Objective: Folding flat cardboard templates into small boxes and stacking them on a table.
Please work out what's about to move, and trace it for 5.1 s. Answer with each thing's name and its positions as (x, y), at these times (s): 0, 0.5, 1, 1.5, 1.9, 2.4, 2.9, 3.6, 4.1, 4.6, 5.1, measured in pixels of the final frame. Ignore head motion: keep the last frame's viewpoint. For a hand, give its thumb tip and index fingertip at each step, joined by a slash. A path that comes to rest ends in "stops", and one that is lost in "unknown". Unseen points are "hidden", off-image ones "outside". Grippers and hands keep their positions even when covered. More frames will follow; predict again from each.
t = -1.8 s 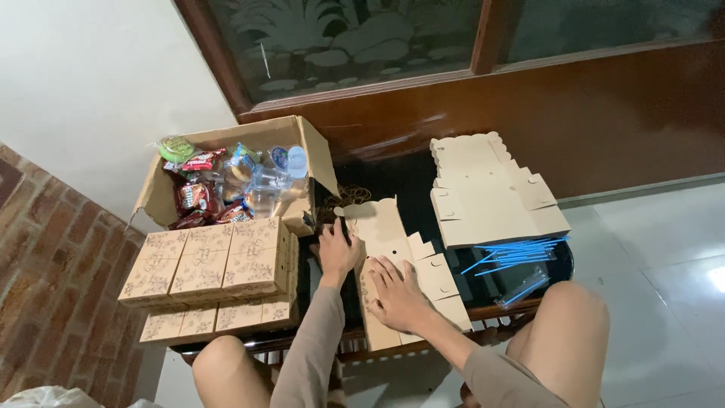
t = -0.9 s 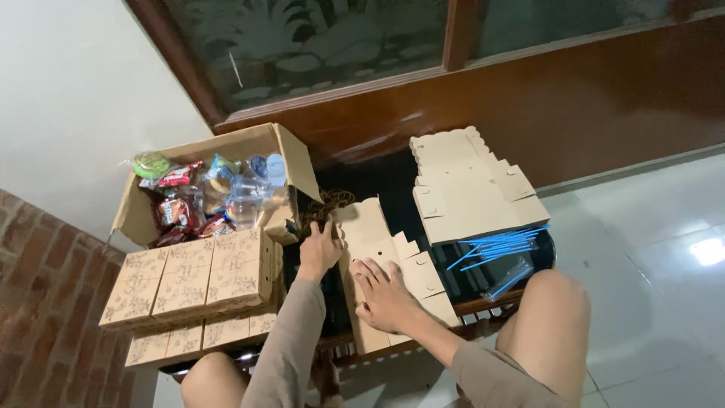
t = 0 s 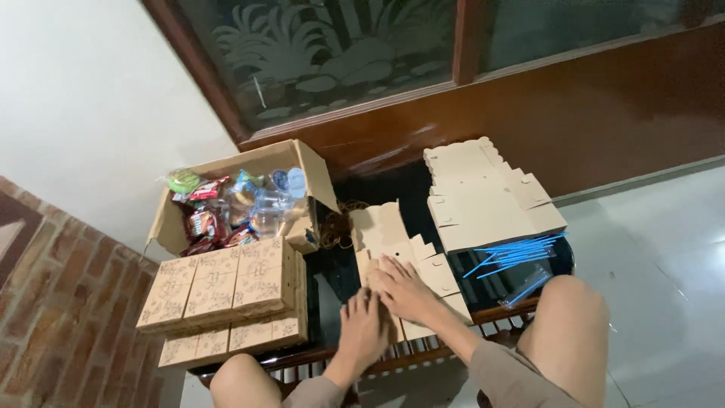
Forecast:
brown cardboard box template: (392, 263) (388, 262) (380, 259) stops
left hand: (387, 318)/(376, 291) (436, 350)/(430, 309) (378, 310)/(384, 284) (365, 320)/(365, 303) (399, 325)/(387, 299) (372, 312)/(379, 294) (346, 308)/(356, 304) (339, 312)/(346, 303) (343, 310)/(347, 308) (339, 307)/(343, 302) (339, 302)/(341, 276)
right hand: (378, 292)/(374, 269) (415, 288)/(406, 265) (407, 284)/(401, 261) (408, 286)/(394, 275) (395, 312)/(398, 291) (402, 302)/(410, 302) (408, 306)/(414, 302) (422, 306)/(424, 293) (428, 301)/(427, 292) (432, 298)/(425, 290) (431, 283)/(419, 271)

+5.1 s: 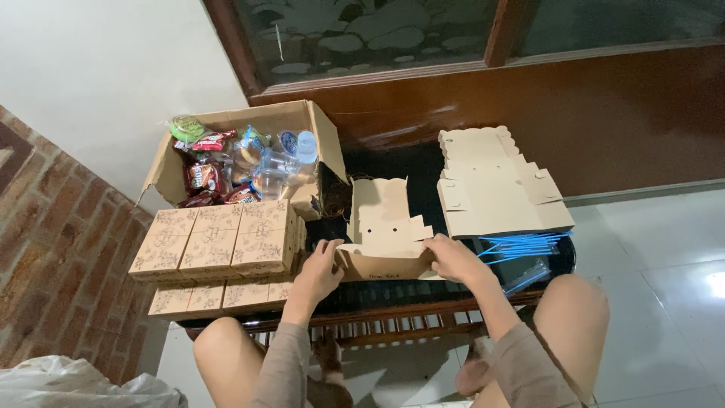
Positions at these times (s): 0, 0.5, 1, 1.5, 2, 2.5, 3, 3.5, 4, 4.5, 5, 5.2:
left hand: (338, 272)/(342, 246) (398, 276)/(386, 270) (422, 254)/(413, 258) (415, 253)/(408, 258) (414, 254)/(409, 261) (418, 253)/(412, 257) (414, 254)/(410, 251) (416, 254)/(410, 250) (410, 257)/(407, 253) (413, 260)/(407, 251) (408, 259)/(406, 253) (407, 260)/(405, 253)
right hand: (433, 265)/(422, 251) (426, 264)/(422, 249) (434, 259)/(433, 243) (427, 256)/(417, 252) (424, 255)/(421, 243) (429, 254)/(437, 248) (418, 259)/(421, 257) (417, 257)/(420, 260) (418, 256)/(419, 264) (417, 254)/(418, 266) stops

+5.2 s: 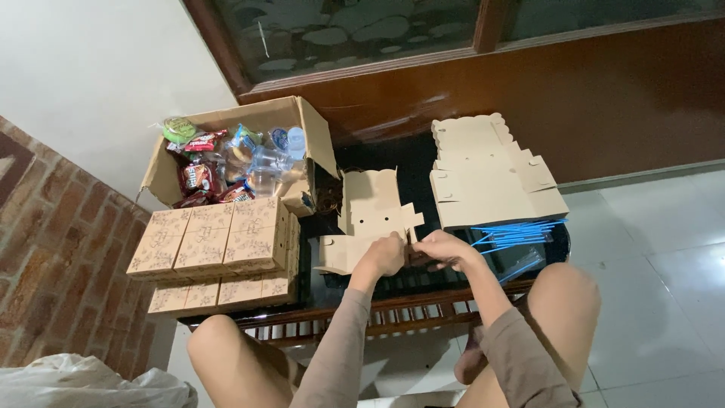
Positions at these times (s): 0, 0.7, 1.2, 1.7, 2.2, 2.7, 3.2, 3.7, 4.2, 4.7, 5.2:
left hand: (398, 254)/(396, 247) (405, 251)/(402, 249) (403, 247)/(398, 246) (404, 251)/(402, 243) (401, 256)/(402, 249) (417, 244)/(407, 246) (399, 269)/(407, 260) (378, 273)/(383, 269) (337, 288)/(352, 284) (338, 283)/(359, 279) (333, 275)/(346, 256)
right hand: (403, 245)/(411, 259) (407, 250)/(412, 257) (408, 247)/(411, 254) (409, 246)/(409, 252) (409, 247)/(408, 251) (415, 246)/(416, 252) (418, 271)/(418, 265) (415, 266)/(417, 273) (424, 273)/(429, 254) (356, 294)/(364, 267) (359, 275)/(371, 279)

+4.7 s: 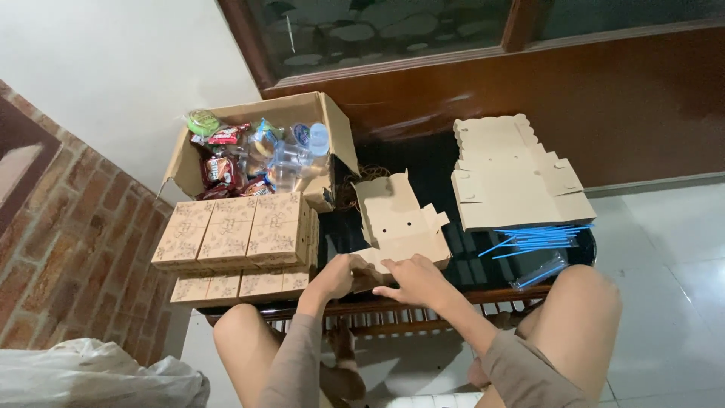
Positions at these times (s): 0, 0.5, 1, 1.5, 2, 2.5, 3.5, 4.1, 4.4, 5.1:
left hand: (358, 279)/(379, 276) (352, 271)/(365, 253) (378, 253)/(373, 257) (374, 255)/(370, 255) (361, 244)/(359, 249) (357, 240)/(350, 238) (377, 260)/(377, 273) (369, 267)/(377, 273) (373, 270)/(369, 282) (375, 269)/(374, 275)
right hand: (375, 291)/(383, 264) (379, 272)/(390, 277) (377, 274)/(389, 275) (379, 261)/(387, 273) stops

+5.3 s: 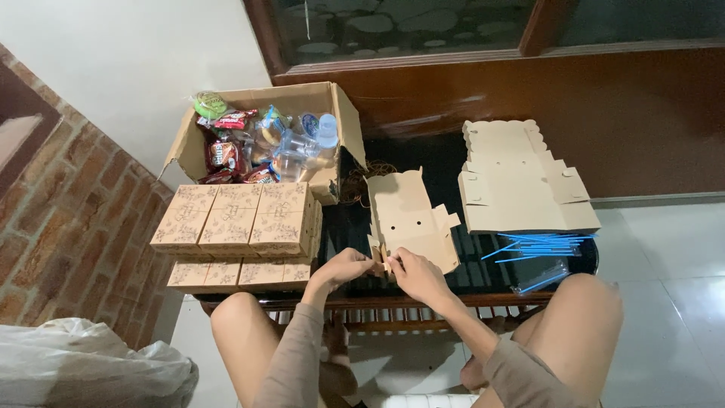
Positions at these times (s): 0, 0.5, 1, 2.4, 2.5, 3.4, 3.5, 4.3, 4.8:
left hand: (372, 263)/(371, 267) (376, 261)/(379, 272) (384, 265)/(387, 274) (377, 265)/(380, 267) (378, 264)/(381, 270) (389, 257)/(385, 271) (388, 258)/(384, 272) (391, 259)/(385, 271) (378, 245)/(381, 243)
right hand: (389, 258)/(393, 271) (391, 258)/(392, 271) (392, 259)/(392, 270) (389, 267)/(389, 269) (389, 267)/(389, 269) (392, 265)/(392, 271) (392, 265)/(395, 272) (397, 278)/(392, 253) (401, 281)/(397, 258)

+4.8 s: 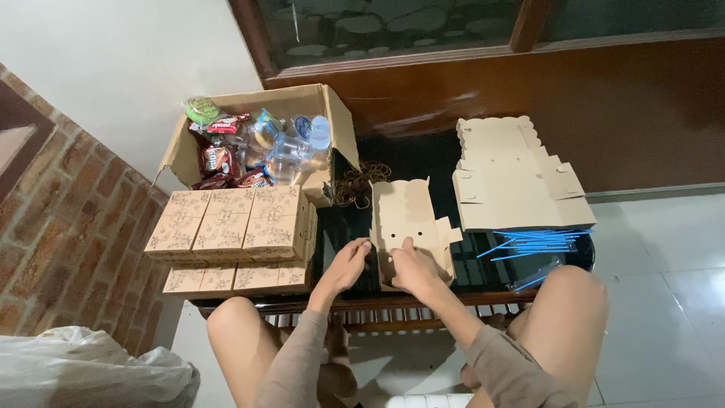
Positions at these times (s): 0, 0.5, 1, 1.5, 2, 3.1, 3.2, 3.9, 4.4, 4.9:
right hand: (397, 281)/(393, 258) (399, 281)/(390, 228) (399, 284)/(392, 253) (401, 275)/(396, 254) (467, 244)/(468, 243) (459, 249)/(440, 248) (459, 248)/(439, 246) (456, 251)/(430, 227) (461, 249)/(432, 223) (452, 247)/(439, 249)

